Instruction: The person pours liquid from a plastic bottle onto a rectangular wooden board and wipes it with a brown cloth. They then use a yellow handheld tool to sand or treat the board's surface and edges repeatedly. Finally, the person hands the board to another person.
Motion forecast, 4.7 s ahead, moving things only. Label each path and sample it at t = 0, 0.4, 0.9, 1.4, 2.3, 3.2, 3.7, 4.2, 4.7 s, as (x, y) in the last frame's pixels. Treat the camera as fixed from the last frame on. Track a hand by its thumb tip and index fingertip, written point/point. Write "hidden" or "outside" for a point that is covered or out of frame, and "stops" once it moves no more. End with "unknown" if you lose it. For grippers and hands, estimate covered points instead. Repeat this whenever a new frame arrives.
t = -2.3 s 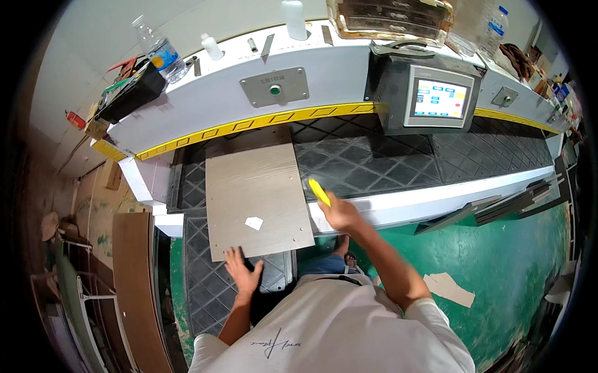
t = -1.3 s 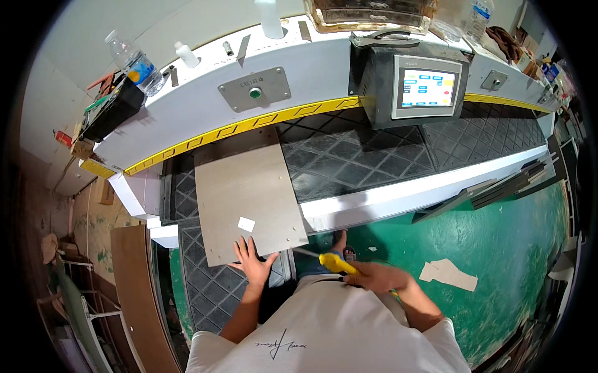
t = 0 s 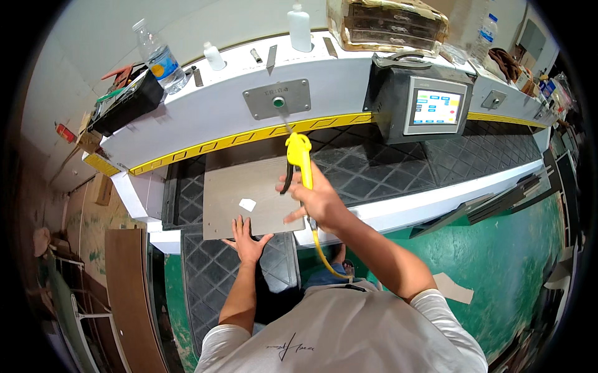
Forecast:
yellow air blow gun with hose: (300, 157) (357, 244) (360, 263) (360, 254) stops
right hand: (292, 189)/(292, 164) (358, 253)/(347, 255) (364, 266)/(358, 271) (365, 270)/(351, 263) (365, 266)/(352, 260) stops

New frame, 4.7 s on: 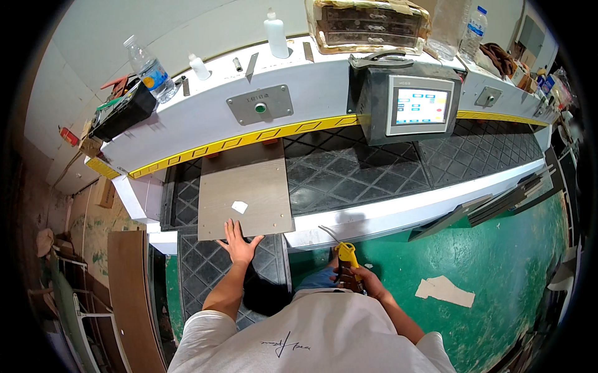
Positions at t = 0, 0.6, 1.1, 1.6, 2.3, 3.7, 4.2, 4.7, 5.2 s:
rectangular wooden board with white label: (244, 187) (244, 187) (244, 186) (245, 186) (247, 187) (277, 205) stops
yellow air blow gun with hose: (349, 255) (346, 263) (371, 262) (367, 276) (387, 272) (373, 248) (341, 185) (368, 266) (357, 267)
right hand: (351, 266)/(341, 263) (356, 270)/(346, 275) (377, 270)/(366, 279) (374, 281)/(365, 279) (387, 281)/(376, 277) (373, 259)/(375, 251) (342, 198)/(348, 195) (370, 277)/(374, 266) (358, 284)/(352, 277)

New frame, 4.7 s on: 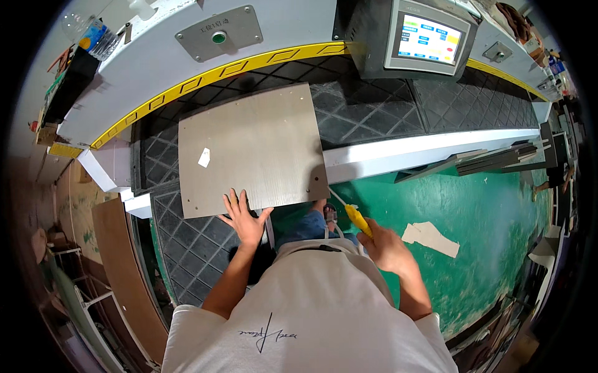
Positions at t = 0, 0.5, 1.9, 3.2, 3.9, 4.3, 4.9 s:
rectangular wooden board with white label: (252, 149) (251, 147) hidden (224, 119) (225, 117) (230, 112) (475, 191)
yellow air blow gun with hose: (358, 220) (345, 219) (253, 94) (282, 184) (315, 208) (458, 215) (337, 217)
right hand: (360, 234)/(364, 220) (347, 240)/(340, 231) (245, 142)/(245, 107) (282, 202)/(286, 188) (318, 225)/(314, 217) (442, 214)/(445, 210) (337, 238)/(332, 230)

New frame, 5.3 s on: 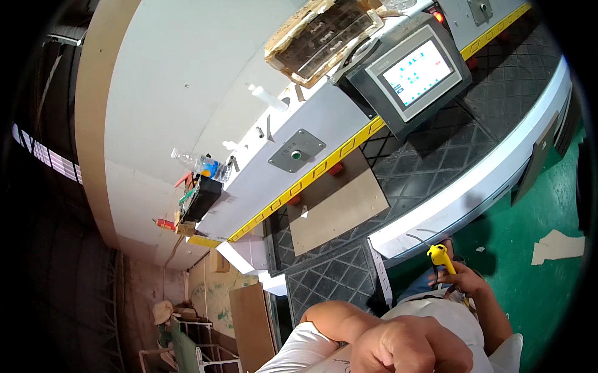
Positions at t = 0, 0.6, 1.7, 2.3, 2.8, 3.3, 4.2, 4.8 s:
yellow air blow gun with hose: (441, 258) (441, 258) (444, 270) (473, 260) (468, 270) (479, 254) (469, 274) (465, 267)
left hand: outside outside (360, 224)/(352, 218) (376, 255)/(357, 217) (367, 259)/(359, 217) (368, 258)/(346, 222) unknown
right hand: (440, 279)/(437, 271) (440, 280)/(439, 274) (447, 283)/(442, 284) (469, 277)/(465, 273) (468, 280)/(465, 275) (475, 272)/(473, 264) (468, 292)/(466, 285) (464, 284)/(463, 280)

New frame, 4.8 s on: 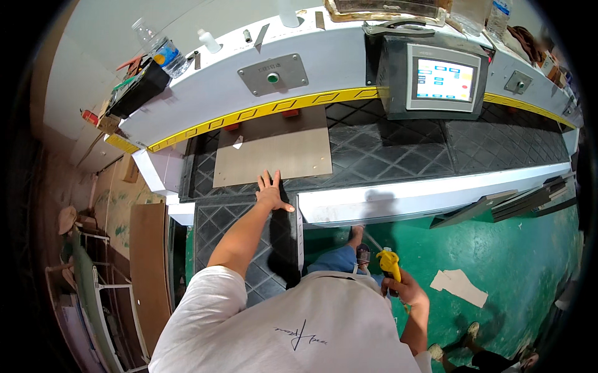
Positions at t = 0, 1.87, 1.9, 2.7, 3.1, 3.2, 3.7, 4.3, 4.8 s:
rectangular wooden board with white label: (272, 146) (293, 184) (293, 188) (259, 208) (265, 203) (267, 202) (281, 207) (284, 204) (310, 216)
yellow air blow gun with hose: (390, 264) (372, 213) (371, 206) (250, 203) (307, 220) (324, 168) (353, 253) (398, 213) (404, 229)
left hand: (291, 212)/(276, 170) (310, 245)/(303, 221) (311, 247)/(305, 227) (275, 250)/(261, 242) (246, 251)/(241, 244) (247, 252)/(242, 245) (263, 283)/(254, 275) (251, 267)/(243, 260) (237, 230)/(240, 234)
right hand: (385, 280)/(384, 275) (378, 223)/(371, 230) (378, 215)/(371, 223) (254, 210)/(266, 215) (310, 224)/(321, 228) (325, 183)/(339, 190) (356, 261)/(362, 263) (388, 220)/(392, 218) (395, 237)/(391, 241)

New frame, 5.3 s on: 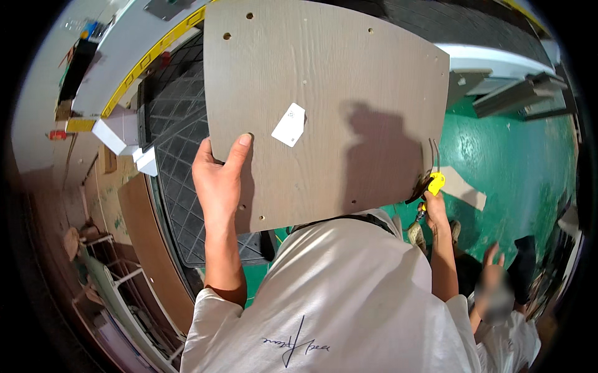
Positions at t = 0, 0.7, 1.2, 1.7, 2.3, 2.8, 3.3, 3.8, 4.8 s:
rectangular wooden board with white label: (327, 112) (483, 192) (480, 255) (506, 291) hidden hidden hidden hidden hidden
yellow air blow gun with hose: (435, 185) (441, 260) (395, 324) (380, 281) (291, 299) (228, 302) (208, 346) (208, 366) outside
left hand: (247, 136)/(237, 134) (418, 136)/(400, 120) (430, 167)/(425, 168) (319, 248)/(322, 239) outside (210, 346)/(211, 341) (296, 364)/(301, 364) (276, 365)/(278, 362) outside
right hand: (424, 192)/(423, 190) (431, 257)/(435, 250) (395, 313)/(401, 307) (372, 282)/(373, 279) (306, 296)/(309, 295) (232, 304)/(235, 304) (208, 345)/(213, 348) (208, 365)/(212, 367) outside

